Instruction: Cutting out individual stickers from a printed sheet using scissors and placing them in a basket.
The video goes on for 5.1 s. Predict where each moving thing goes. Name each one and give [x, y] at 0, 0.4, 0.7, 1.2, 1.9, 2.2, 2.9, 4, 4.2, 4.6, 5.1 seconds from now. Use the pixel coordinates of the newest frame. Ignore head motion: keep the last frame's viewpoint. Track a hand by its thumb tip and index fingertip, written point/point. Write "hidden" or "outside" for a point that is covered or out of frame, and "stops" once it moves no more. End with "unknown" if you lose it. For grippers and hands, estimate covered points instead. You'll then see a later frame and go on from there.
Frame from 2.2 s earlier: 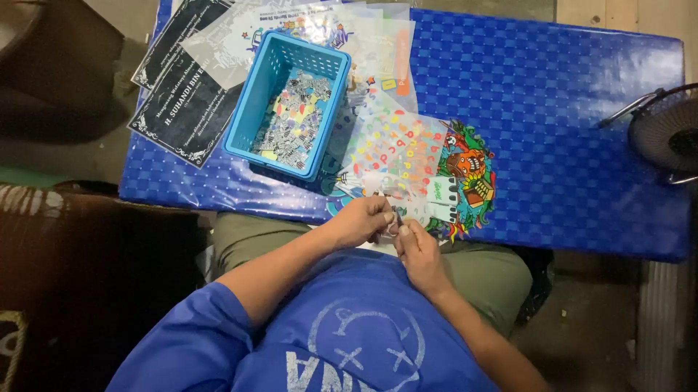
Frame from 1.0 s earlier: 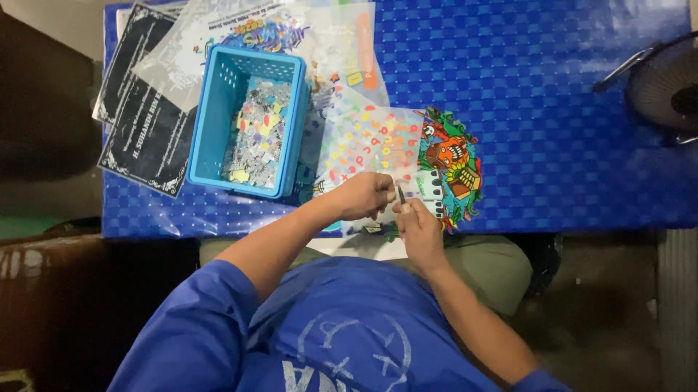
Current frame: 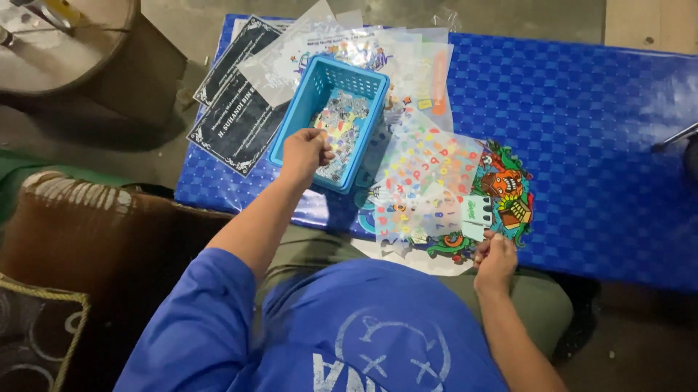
small red-handled scissors: [484, 242] [491, 248] [495, 251] [470, 240] [460, 234] [455, 226] [490, 246] [477, 261] stops
translucent letter and number sticker sheet: [417, 220] [417, 220] [417, 220] [431, 221] [431, 222] [424, 227] [456, 215] [417, 209] stops
left hand: [319, 136]/[324, 135] [305, 147]/[299, 131] [387, 225]/[386, 206] [396, 231]/[394, 226] [394, 235]/[393, 216] [395, 235]/[393, 216] [423, 217]/[420, 207] [383, 220]/[381, 217] [387, 225]/[384, 218] [393, 226]/[391, 216] [389, 211]/[390, 216]
right hand: [497, 237]/[485, 235] [507, 245]/[495, 242] [509, 241]/[494, 240] [463, 239]/[461, 238] [448, 236]/[449, 229] [445, 226]/[441, 219] [496, 225]/[494, 216] [489, 241]/[479, 238] [484, 240]/[473, 244] [476, 242]/[466, 243] [495, 240]/[467, 239]

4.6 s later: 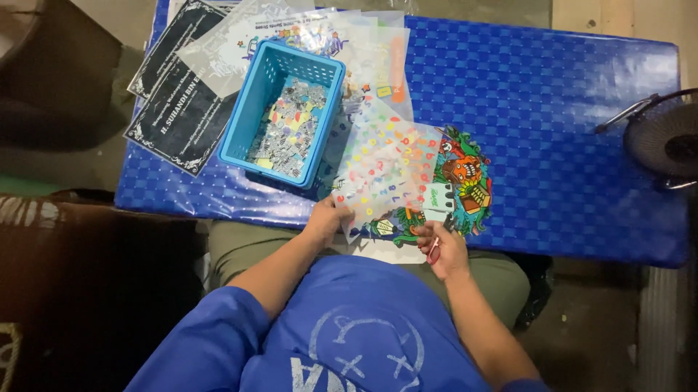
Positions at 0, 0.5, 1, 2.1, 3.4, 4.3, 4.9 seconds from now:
small red-handled scissors: [438, 242] [440, 238] [438, 238] [435, 233] [424, 230] [385, 211] [389, 206]
left hand: [353, 215]/[351, 205] [349, 200]/[350, 205] [343, 224]/[344, 210] [344, 220]/[349, 209] [352, 208]/[352, 200] [366, 193]/[371, 193] [373, 198]/[377, 200]
right hand: [436, 223]/[427, 224] [454, 219]/[428, 221] [434, 222]/[426, 222] [428, 228]/[425, 216] [430, 219]/[414, 219] [389, 210]/[372, 217] [394, 208]/[380, 219]

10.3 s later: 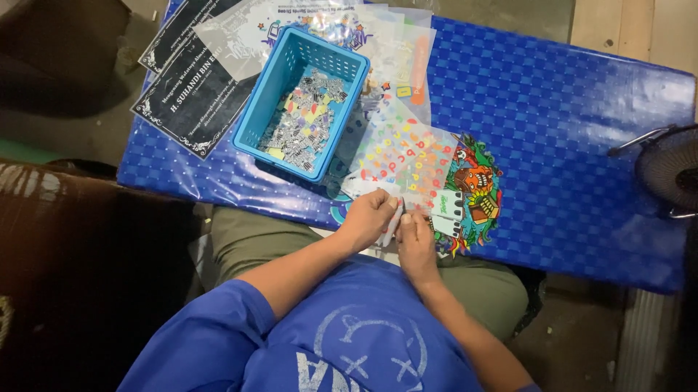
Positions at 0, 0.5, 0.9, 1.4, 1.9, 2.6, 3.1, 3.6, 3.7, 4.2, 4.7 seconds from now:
small red-handled scissors: [402, 212] [403, 213] [404, 213] [405, 212] [406, 211] [408, 212] [407, 214] [412, 211] [412, 210] [411, 210] [417, 209]
left hand: [393, 201]/[394, 214] [393, 202]/[393, 215] [393, 204]/[393, 216] [395, 205]/[393, 219] [395, 206]/[393, 217] [396, 210]/[396, 211] [392, 211]/[394, 212] [398, 218]/[398, 214] [399, 218]/[397, 217] [399, 217]/[395, 221] [386, 199]/[384, 217]

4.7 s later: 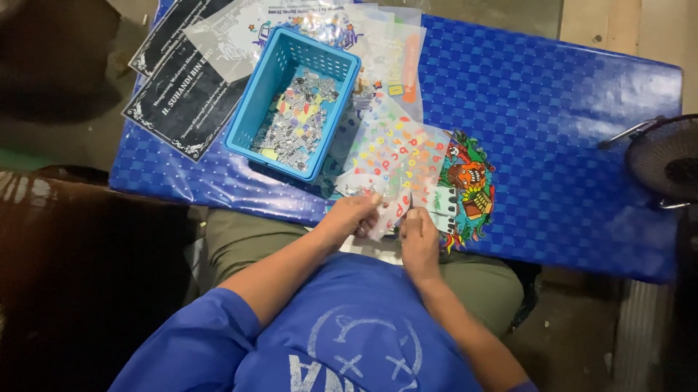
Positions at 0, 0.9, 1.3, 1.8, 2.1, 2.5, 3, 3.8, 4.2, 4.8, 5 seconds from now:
small red-handled scissors: [411, 206] [407, 207] [409, 207] [406, 207] [403, 209] [407, 208] [409, 207] [407, 209] [405, 211] [402, 214] [400, 215]
translucent letter and number sticker sheet: [382, 207] [382, 215] [382, 214] [381, 216] [379, 219] [383, 217] [384, 219] [377, 226] [375, 226] stops
left hand: [380, 197]/[378, 215] [390, 208]/[390, 213] [388, 211]/[381, 224] [392, 206]/[390, 205] [386, 206]/[382, 206] [385, 207]/[382, 209] [388, 211]/[388, 208] [385, 211]/[384, 210] [383, 210]/[384, 207] [375, 207]/[373, 205] [375, 207]/[374, 206]
right hand: [413, 210]/[404, 232] [413, 211]/[397, 223] [413, 212]/[397, 219] [413, 211]/[398, 224] [409, 211]/[394, 226] [412, 212]/[397, 222] [413, 211]/[398, 222] [413, 212]/[398, 220] [411, 212]/[395, 220] stops

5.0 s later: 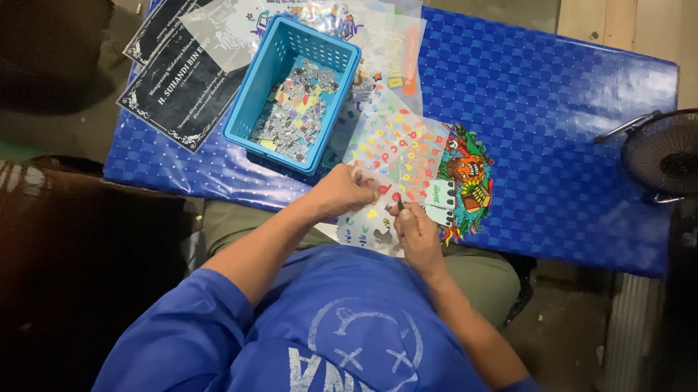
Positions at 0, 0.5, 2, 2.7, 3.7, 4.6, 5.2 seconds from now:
small red-handled scissors: [400, 207] [401, 205] [429, 201] [432, 199] [439, 195] stops
translucent letter and number sticker sheet: [370, 217] [373, 215] [403, 228] [404, 230] [406, 221] [403, 222] [400, 219]
left hand: [375, 198]/[373, 198] [380, 199]/[379, 198] [411, 231]/[394, 255] [415, 224]/[402, 247] [401, 210]/[401, 213] [406, 207]/[395, 213] [392, 203]/[386, 207]
right hand: [406, 208]/[392, 214] [408, 208]/[393, 214] [432, 207]/[417, 213] [429, 209]/[420, 218] [443, 200]/[428, 206] stops

